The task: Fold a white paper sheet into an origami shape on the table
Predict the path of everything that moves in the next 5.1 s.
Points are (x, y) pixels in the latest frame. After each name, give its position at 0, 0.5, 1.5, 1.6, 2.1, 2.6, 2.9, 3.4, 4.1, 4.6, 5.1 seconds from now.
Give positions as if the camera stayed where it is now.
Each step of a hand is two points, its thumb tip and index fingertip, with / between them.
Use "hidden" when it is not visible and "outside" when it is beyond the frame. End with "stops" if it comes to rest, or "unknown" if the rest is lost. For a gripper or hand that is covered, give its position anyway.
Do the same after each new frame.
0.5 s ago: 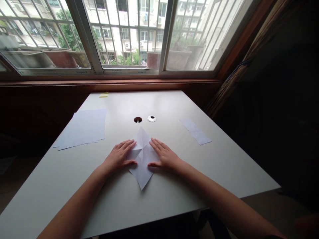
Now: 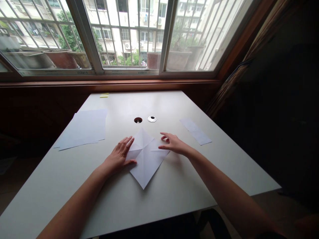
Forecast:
creased white square paper: (144, 154) (143, 154) (143, 154) (143, 153) (143, 153) (142, 153) (142, 152) (140, 152) (140, 153) (140, 154) (139, 160)
left hand: (136, 161)/(134, 139) (135, 162)/(134, 139) (135, 161)/(134, 140) (135, 160)/(134, 140) (134, 159)/(136, 142) (134, 158)/(136, 142) (134, 157)/(136, 142) (132, 157)/(135, 143) (134, 155)/(138, 144) (136, 152)/(140, 146) (134, 150)/(137, 144)
right hand: (158, 147)/(160, 133) (151, 142)/(151, 130) (154, 145)/(151, 131) (156, 146)/(150, 131) (156, 146)/(153, 130) (165, 156)/(157, 137) (159, 159)/(154, 142) (152, 157)/(147, 145) (146, 157)/(142, 144) (145, 153)/(142, 145) (147, 151)/(144, 145)

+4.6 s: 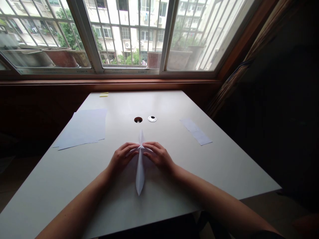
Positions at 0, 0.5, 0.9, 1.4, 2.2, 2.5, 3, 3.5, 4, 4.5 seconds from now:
left hand: (137, 153)/(140, 147) (134, 151)/(138, 145) (136, 163)/(139, 144) (138, 159)/(142, 145) (137, 154)/(141, 149) (137, 153)/(140, 149) (136, 151)/(139, 149) (136, 148)/(140, 146) (141, 145)/(144, 144) (139, 146)/(142, 146)
right hand: (146, 154)/(142, 146) (148, 152)/(144, 145) (157, 174)/(153, 147) (149, 169)/(146, 147) (144, 155)/(142, 148) (143, 152)/(141, 149) (142, 150)/(140, 149) (144, 148)/(142, 146) (146, 147)/(145, 144) (143, 149)/(144, 147)

